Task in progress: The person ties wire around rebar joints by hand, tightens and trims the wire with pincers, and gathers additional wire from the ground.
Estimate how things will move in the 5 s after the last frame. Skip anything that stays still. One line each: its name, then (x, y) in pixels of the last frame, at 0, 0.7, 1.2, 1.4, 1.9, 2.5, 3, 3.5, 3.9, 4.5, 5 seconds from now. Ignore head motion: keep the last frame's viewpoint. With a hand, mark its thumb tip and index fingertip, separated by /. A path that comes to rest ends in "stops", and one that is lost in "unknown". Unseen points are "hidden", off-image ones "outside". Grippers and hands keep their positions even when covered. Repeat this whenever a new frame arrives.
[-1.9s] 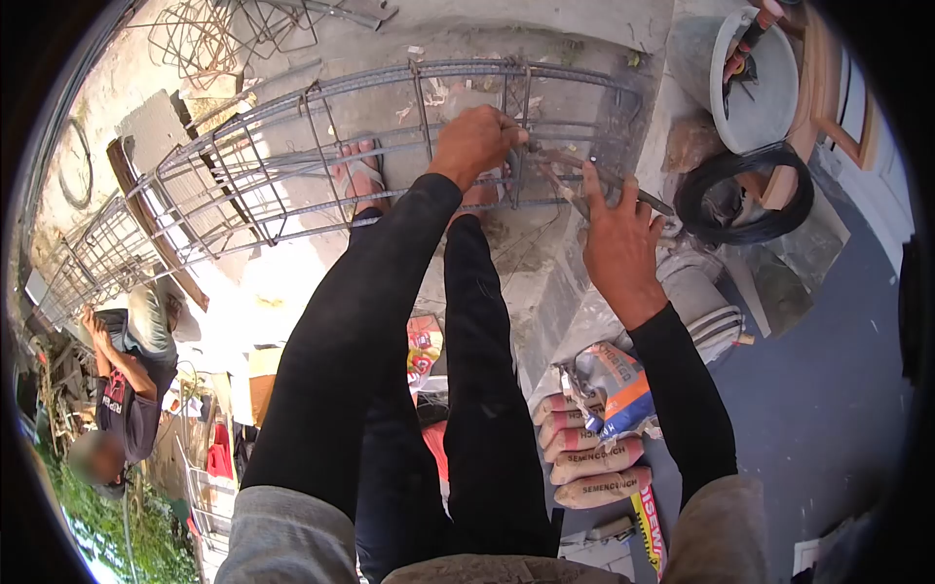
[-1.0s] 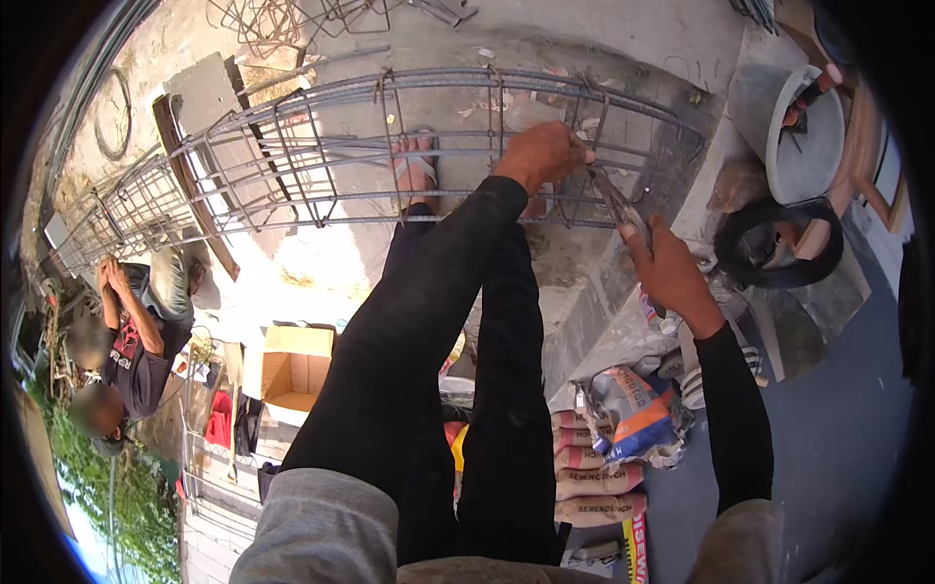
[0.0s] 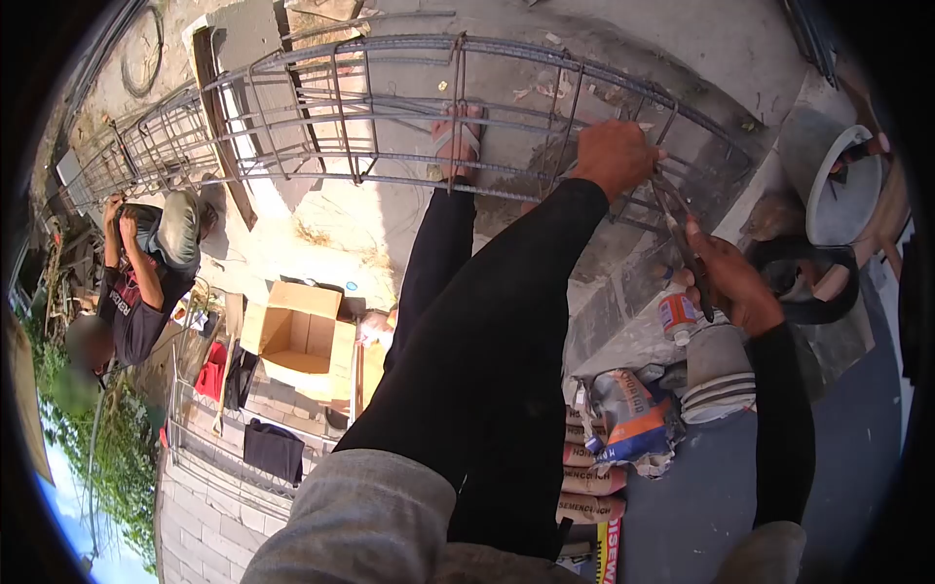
long steel pincers: (681, 234) (673, 231) (679, 211) (673, 222) (686, 215) (664, 232) (647, 236) (625, 272) (676, 289) (635, 376) (723, 263)
thin length of tie wire: (657, 158) (658, 163) (412, 107) (375, 218) (462, 286) (506, 262) (562, 244) (571, 238) (579, 233) (591, 225) (595, 269)
left hand: (662, 158)/(633, 155) (664, 159)/(630, 151) (409, 131)/(409, 100) (361, 223)/(371, 211) (458, 291)/(465, 280) (497, 257)/(505, 257) (561, 228)/(563, 233) (676, 220)/(691, 215) (740, 257)/(742, 247) (598, 227)/(586, 240) (594, 271)/(596, 277)
right hand: (687, 230)/(676, 259) (674, 254)/(673, 260) (705, 253)/(725, 229) (675, 265)/(684, 261) (705, 258)/(729, 219) (665, 273)/(673, 254) (689, 255)/(661, 273) (678, 327)/(647, 334) (713, 340)/(688, 331) (650, 419)/(636, 411) (712, 290)/(732, 284)

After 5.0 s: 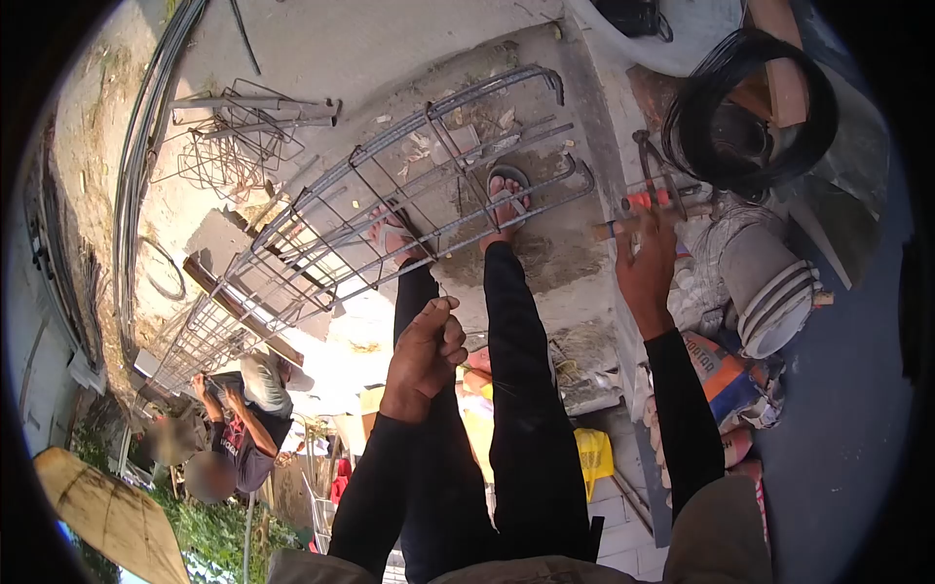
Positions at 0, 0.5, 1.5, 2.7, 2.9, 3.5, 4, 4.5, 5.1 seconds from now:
thin length of tie wire: (446, 299) (461, 297) (428, 153) (433, 124) (435, 124) (434, 114) (421, 110) (433, 143) (432, 131)
left hand: (443, 303)/(454, 303) (432, 284)/(450, 290) (393, 177)/(405, 179) (432, 116)/(431, 131) (433, 116)/(431, 133) (432, 110)/(433, 126) (435, 113)/(436, 128) (436, 119)/(431, 134) (432, 115)/(429, 133)
right hand: (622, 225)/(644, 201) (503, 329)/(501, 318) (476, 142)/(467, 133) (437, 131)/(437, 139) (440, 133)/(440, 145) (437, 132)/(457, 131) (415, 95)/(429, 86) (440, 195)/(442, 160) (410, 172)/(427, 150)

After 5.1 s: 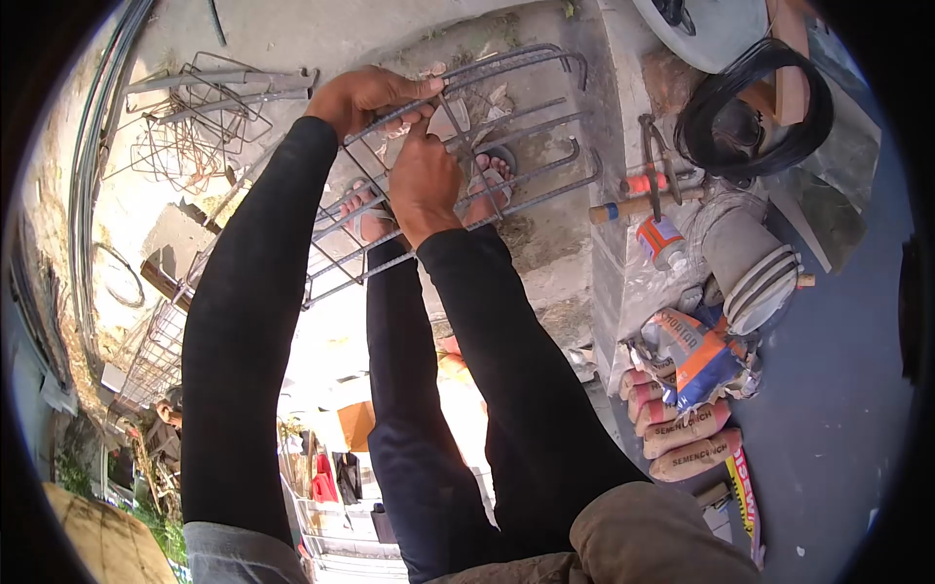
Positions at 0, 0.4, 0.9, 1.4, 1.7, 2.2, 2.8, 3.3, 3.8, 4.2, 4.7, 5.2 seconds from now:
long steel pincers: (656, 161) (656, 161) (656, 161) (656, 161) (656, 161) (656, 161) (656, 161) (656, 158) (585, 157) (473, 48) (481, 63) (500, 60)
thin length of tie wire: (435, 102) (434, 102) (390, 83) (412, 55) (441, 76) (432, 88) (432, 83) (432, 86) (427, 85) (433, 92) stops
left hand: (441, 84)/(431, 105) (447, 83)/(439, 100) (443, 87)/(429, 98) (442, 96)/(434, 89) (427, 101)/(432, 85) (428, 104)/(435, 88) (432, 101)/(433, 85) (432, 100)/(433, 85) (433, 102)/(431, 88) (438, 106)/(433, 90) (423, 107)/(433, 90) (421, 108)/(431, 92)
right hand: (407, 148)/(426, 124) (389, 156)/(409, 126) (373, 84)/(392, 74) (402, 34)/(412, 44) (448, 51)/(438, 45) (439, 84)/(436, 72) (560, 203)/(566, 171) (648, 188)/(672, 174) (632, 197)/(575, 132) (517, 33)/(426, 35) (528, 39)/(456, 40) (508, 67)/(504, 35)

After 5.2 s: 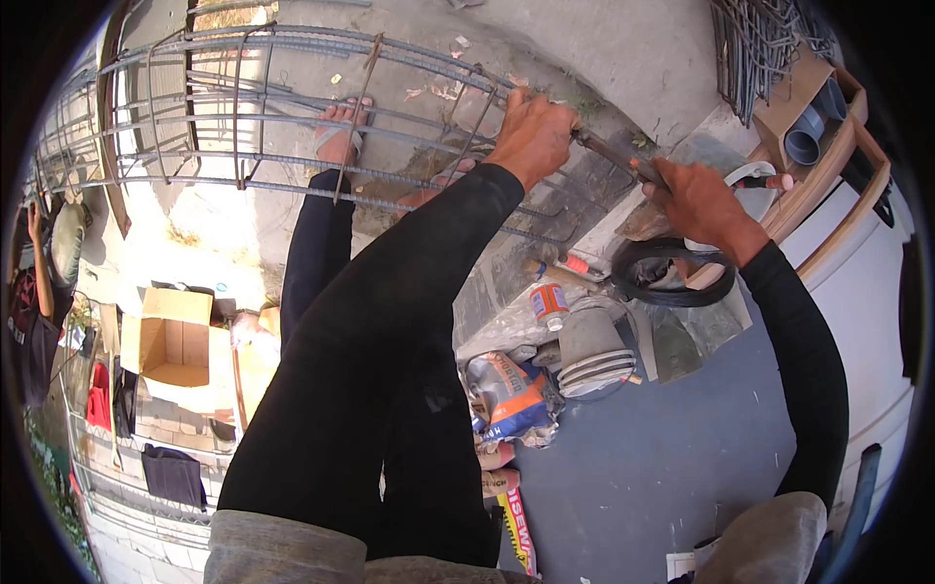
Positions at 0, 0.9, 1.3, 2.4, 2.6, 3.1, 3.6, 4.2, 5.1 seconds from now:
long steel pincers: (628, 164) (631, 182) (637, 154) (620, 177) (619, 165) (595, 262) (552, 328) (566, 256) (532, 211)
thin length of tie wire: (576, 131) (575, 135) (578, 132) (568, 130) (565, 128) (577, 213) (472, 275) (455, 289) (461, 301)
left hand: (556, 130)/(571, 129) (554, 134)/(574, 125) (558, 126)/(570, 130) (563, 130)/(572, 126) (561, 132)/(569, 132) (580, 222)/(572, 212) (470, 279)/(471, 286) (454, 299)/(458, 300) (468, 303)/(465, 302)
right hand: (651, 190)/(659, 169) (643, 220)/(655, 212) (661, 193)/(676, 165) (643, 212)/(658, 180) (645, 202)/(661, 178) (601, 274)/(579, 287) (529, 355)/(525, 327) (544, 268)/(539, 266) (466, 310)/(457, 296)

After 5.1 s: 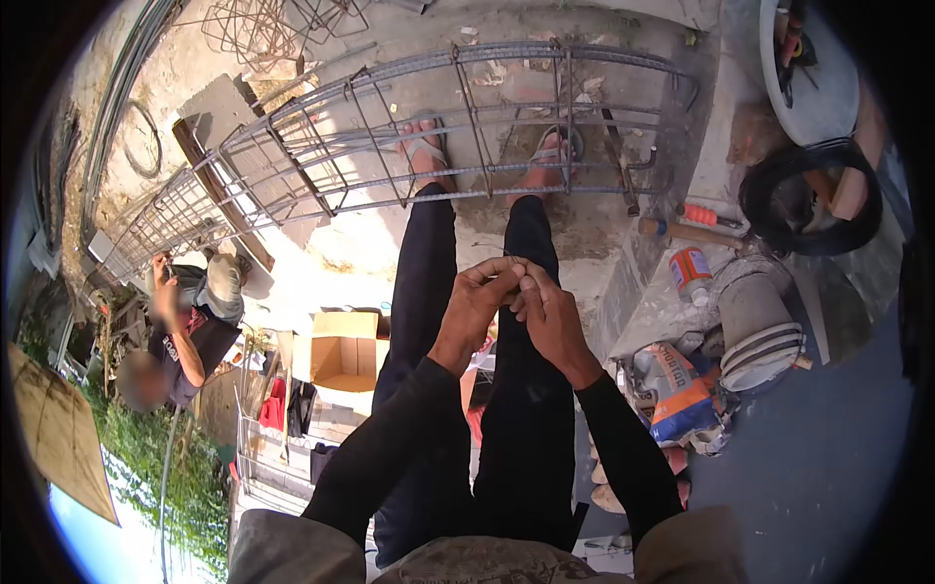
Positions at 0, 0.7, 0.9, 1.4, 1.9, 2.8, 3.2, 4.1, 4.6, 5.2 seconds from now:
thin length of tie wire: (522, 269) (498, 315) (494, 328) (492, 227) (488, 117) (476, 132) (479, 131) (468, 139) (476, 137) (475, 132)
left hand: (520, 268)/(528, 270) (462, 311)/(477, 324) (459, 328)/(466, 326) (461, 220)/(456, 191) (479, 128)/(468, 127) (481, 130)/(470, 136) (481, 129)/(464, 138) (484, 122)/(468, 133) (483, 123)/(468, 118) (483, 123)/(462, 123)
right hand: (530, 279)/(524, 267) (525, 305)/(521, 295) (518, 323)/(517, 315) (526, 236)/(519, 229) (502, 104)/(506, 101) (481, 143)/(476, 149) (482, 147)/(493, 136) (453, 182)/(460, 152) (452, 185)/(471, 148) (433, 139)/(465, 121)

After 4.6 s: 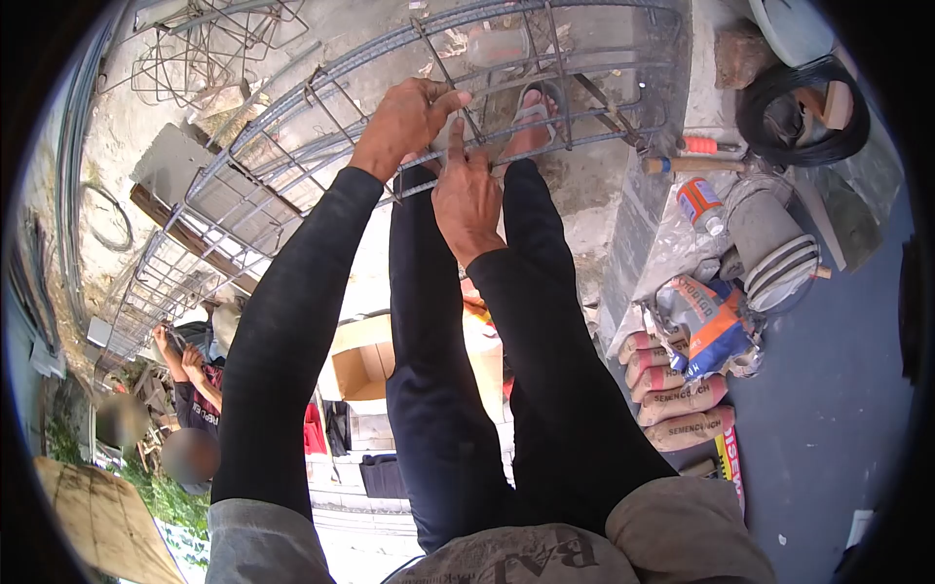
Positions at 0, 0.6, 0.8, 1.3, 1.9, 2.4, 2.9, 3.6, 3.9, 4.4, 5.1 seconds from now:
long steel pincers: (611, 111) (611, 111) (611, 111) (611, 111) (611, 111) (611, 111) (611, 111) (636, 147) (782, 245) (586, 220) (511, 109)
thin length of tie wire: (462, 111) (458, 107) (461, 115) (440, 116) (449, 103) (465, 103) (469, 103) (461, 87) (460, 89) (467, 84) (473, 86)
left hand: (468, 95)/(447, 94) (467, 94)/(440, 101) (469, 94)/(449, 98) (454, 110)/(450, 108) (439, 128)/(443, 99) (463, 79)/(440, 107) stops
right hand: (448, 169)/(459, 124) (414, 125)/(444, 97) (447, 155)/(450, 131) (425, 93)/(436, 82) (436, 82)/(462, 110) (465, 111)/(470, 123) (480, 109)/(474, 116) (644, 172)/(658, 163) (756, 204)/(753, 161) (594, 265)/(589, 210) (556, 142)/(515, 95)

